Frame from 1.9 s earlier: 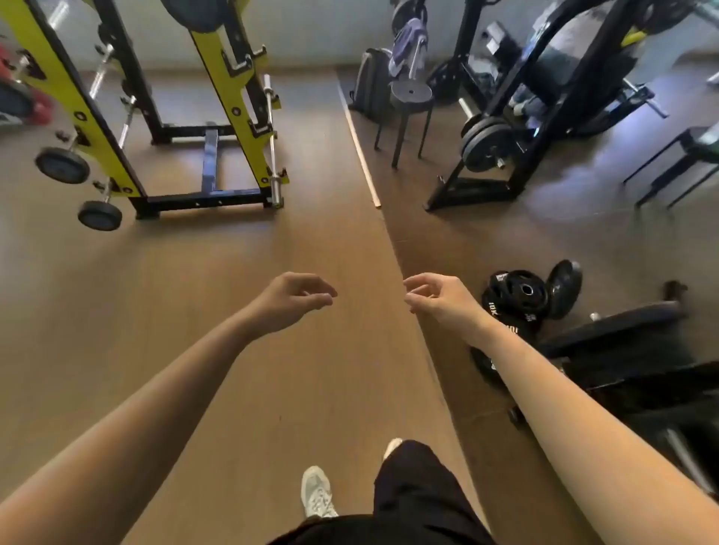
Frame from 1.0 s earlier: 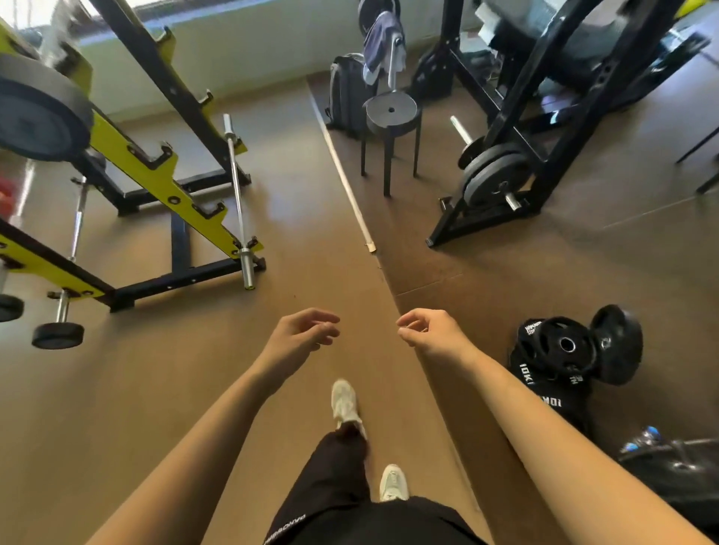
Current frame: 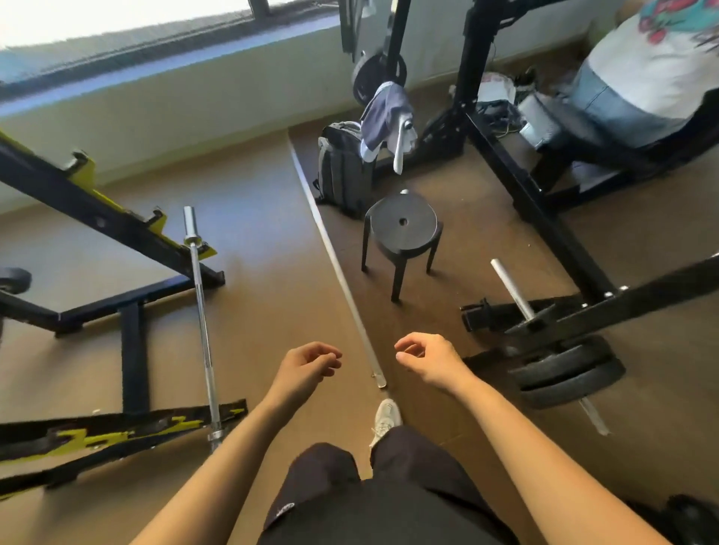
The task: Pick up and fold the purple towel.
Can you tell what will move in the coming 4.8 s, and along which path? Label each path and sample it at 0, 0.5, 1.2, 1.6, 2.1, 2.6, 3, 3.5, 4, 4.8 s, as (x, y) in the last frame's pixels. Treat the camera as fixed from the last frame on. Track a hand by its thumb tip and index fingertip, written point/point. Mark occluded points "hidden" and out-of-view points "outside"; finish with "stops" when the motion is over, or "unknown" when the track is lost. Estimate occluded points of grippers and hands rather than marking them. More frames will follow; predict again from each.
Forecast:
purple towel: (384, 115) (384, 115) (384, 115) (384, 115) (390, 111) (388, 65) (360, 44) (350, 68) (334, 74) (332, 135)
left hand: (333, 355)/(341, 358) (305, 215)/(313, 217) (289, 68)/(293, 72) (342, 63)/(346, 63) (387, 99)/(387, 94) (384, 49)/(382, 40) outside (305, 55)/(302, 48) (281, 23)/(276, 23) (298, 99)/(297, 107)
right hand: (400, 355)/(398, 349) (363, 209)/(363, 209) (348, 91)/(348, 93) (368, 75)/(372, 78) (386, 103)/(399, 100) (391, 61)/(403, 43) (368, 6)/(373, 12) (375, 15)/(380, 21) (364, 46)/(372, 50) (363, 132)/(369, 132)

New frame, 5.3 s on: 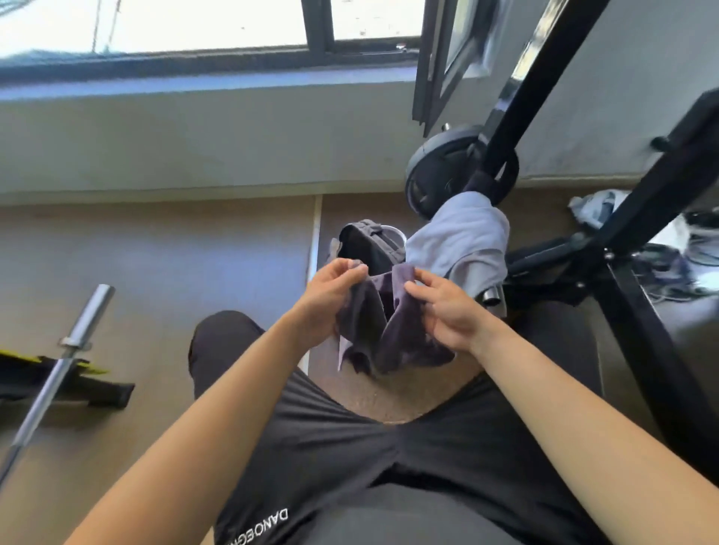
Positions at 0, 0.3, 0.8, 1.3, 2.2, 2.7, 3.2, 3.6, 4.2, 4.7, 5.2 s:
purple towel: (388, 324) (389, 331) (374, 325) (387, 338) (366, 327) (370, 314) (372, 312) (362, 302) (355, 298) (349, 310) (366, 303)
left hand: (366, 270)/(365, 276) (401, 300)/(385, 280) (373, 306)/(376, 299) (386, 323)/(387, 293) (362, 293)/(368, 294) (338, 290)/(350, 298) (307, 275)/(322, 286) (290, 277)/(301, 278) (277, 279)/(275, 270) (279, 291)/(278, 284) (291, 269)/(283, 294)
right hand: (404, 283)/(391, 275) (396, 289)/(379, 281) (389, 319)/(388, 320) (394, 304)/(387, 307) (412, 293)/(415, 287) (391, 305)/(387, 305) (426, 295)/(424, 278) (432, 281)/(425, 276) (419, 270)/(422, 255) (417, 284)/(422, 283) (436, 268)/(438, 278)

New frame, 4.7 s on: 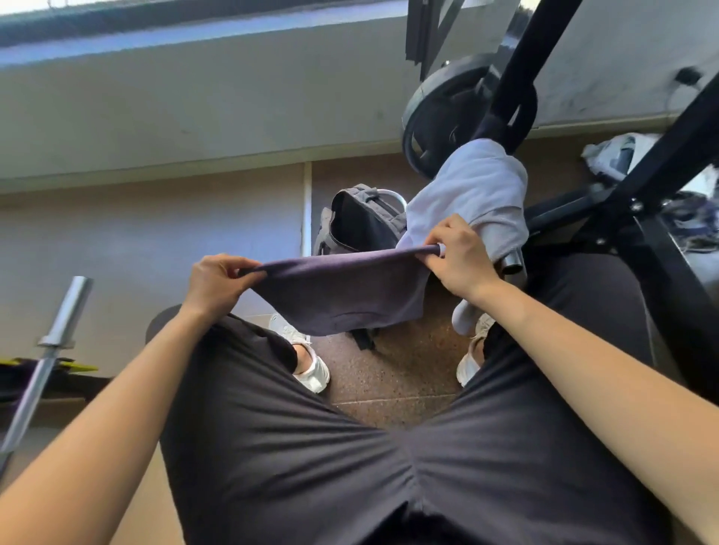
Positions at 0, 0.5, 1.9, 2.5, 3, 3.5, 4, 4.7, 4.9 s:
purple towel: (346, 290) (365, 281) (384, 296) (374, 289) (349, 301) (382, 296) (383, 289) (380, 281) (381, 280)
left hand: (263, 273)/(262, 265) (274, 247)/(267, 277) (344, 295)/(320, 251) (343, 259)/(353, 256) (290, 247)/(323, 254) (357, 280)/(358, 281) (348, 281)/(354, 271) (354, 288)/(331, 256) (351, 288)/(354, 263)
right hand: (422, 255)/(429, 253) (445, 234)/(447, 246) (407, 272)/(399, 267) (409, 255)/(396, 254) (381, 292)/(373, 301) (406, 272)/(401, 266) (412, 249)/(406, 249) (410, 275)/(407, 247) (414, 274)/(406, 251)

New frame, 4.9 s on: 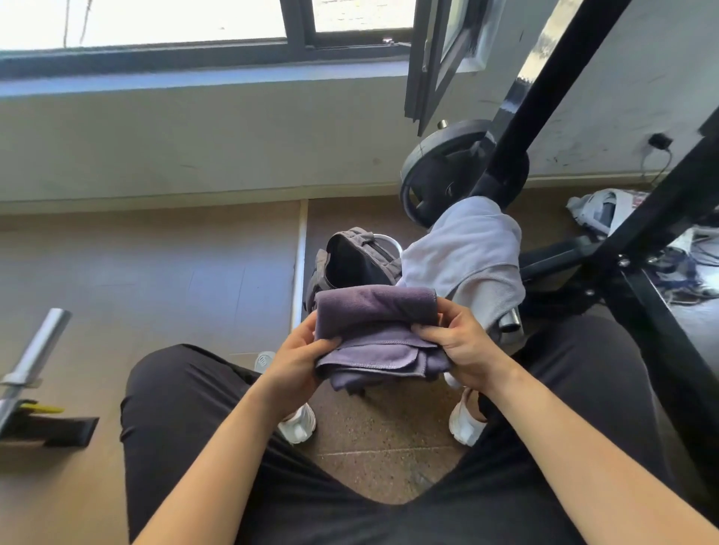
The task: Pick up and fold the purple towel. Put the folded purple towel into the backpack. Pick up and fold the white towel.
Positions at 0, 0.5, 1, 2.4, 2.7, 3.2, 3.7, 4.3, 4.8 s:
purple towel: (377, 335) (375, 337) (357, 337) (387, 306) (336, 258) (353, 298) (340, 329) hidden hidden
gray backpack: (355, 264) (355, 264) (355, 264) (355, 264) (318, 272) (321, 266) (328, 272) (346, 278) (352, 291)
left hand: (346, 342)/(350, 315) (318, 317)/(350, 322) (347, 347)/(340, 331) (335, 332)/(345, 302) (312, 333)/(338, 321) (304, 329)/(331, 322) (313, 315)/(315, 315) (337, 305)/(337, 307) (388, 291)/(388, 297)
right hand: (411, 330)/(403, 306) (418, 330)/(400, 319) (447, 329)/(429, 337) (389, 330)/(381, 297) (340, 286)/(334, 259) (365, 314)/(349, 297) (350, 333)/(333, 315) (340, 291)/(337, 277) (444, 275)/(445, 267)

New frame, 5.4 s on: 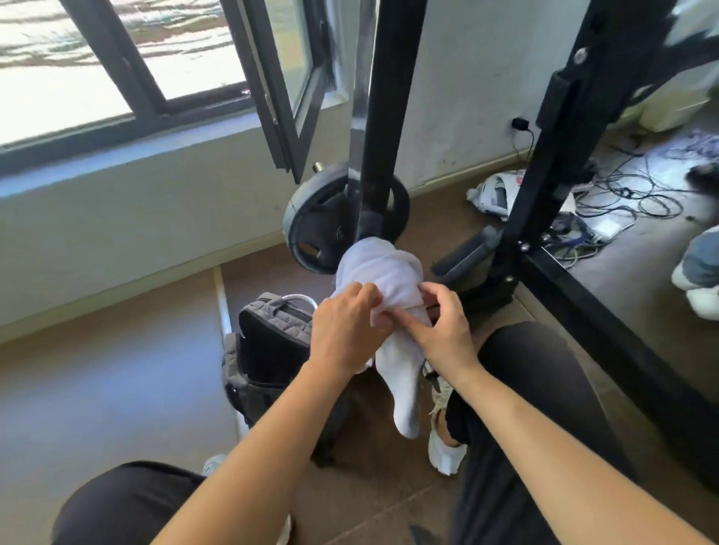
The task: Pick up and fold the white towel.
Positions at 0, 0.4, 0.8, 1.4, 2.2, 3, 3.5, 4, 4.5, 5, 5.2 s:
white towel: (380, 279) (375, 288) (292, 320) (194, 441) (324, 455) (349, 408) (350, 412) (299, 423) (284, 426) (272, 414) (282, 424)
left hand: (387, 315)/(372, 307) (339, 270)/(348, 276) (168, 246)/(186, 243) (94, 359)/(110, 369) (249, 409)/(226, 375) (257, 426)/(282, 425) (295, 452)/(313, 456) (186, 440)/(195, 449) (123, 448)/(132, 457) (138, 456)/(128, 443) (159, 482)/(148, 454)
right hand: (397, 309)/(419, 285) (391, 311)/(435, 267) (396, 309)/(412, 289) (223, 445)/(218, 363) (322, 472)/(287, 446) (355, 424)/(315, 402) (332, 411)/(312, 399) (354, 383)/(363, 379) (352, 352)/(337, 369) (336, 371)/(342, 369) (335, 381)/(353, 381)

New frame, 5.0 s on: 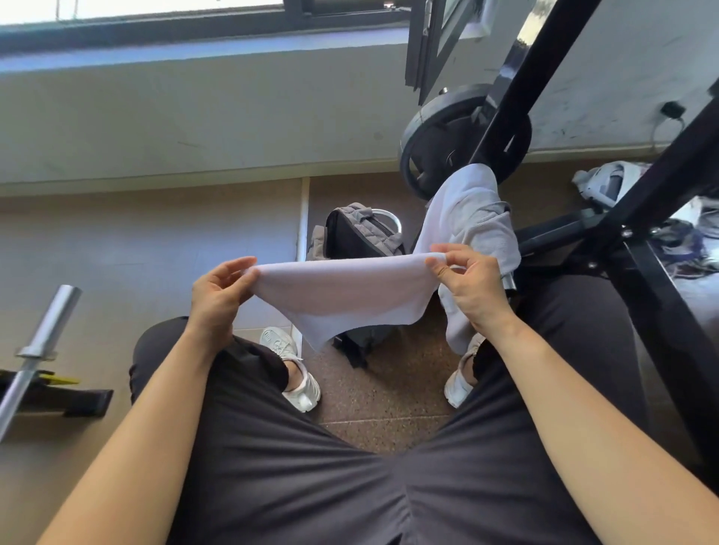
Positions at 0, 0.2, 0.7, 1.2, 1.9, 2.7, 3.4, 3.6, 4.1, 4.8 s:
white towel: (346, 292) (352, 304) (359, 291) (345, 311) (359, 340) (370, 328) (366, 318) (352, 328) (341, 322) (371, 314)
left hand: (257, 273)/(254, 261) (265, 299)/(262, 276) (258, 277)/(260, 278) (259, 273)/(261, 284) (367, 316)/(361, 323) (333, 315)/(315, 282) (343, 295)/(349, 298) (332, 281)/(340, 288) (278, 269)/(314, 274) (348, 302)/(345, 295)
right hand: (427, 259)/(427, 262) (423, 265)/(434, 275) (444, 257)/(446, 249) (426, 271)/(427, 268) (364, 315)/(362, 309) (387, 310)/(383, 301) (399, 281)/(397, 276) (375, 329)/(369, 313) (373, 301)/(360, 306) (399, 275)/(387, 283)

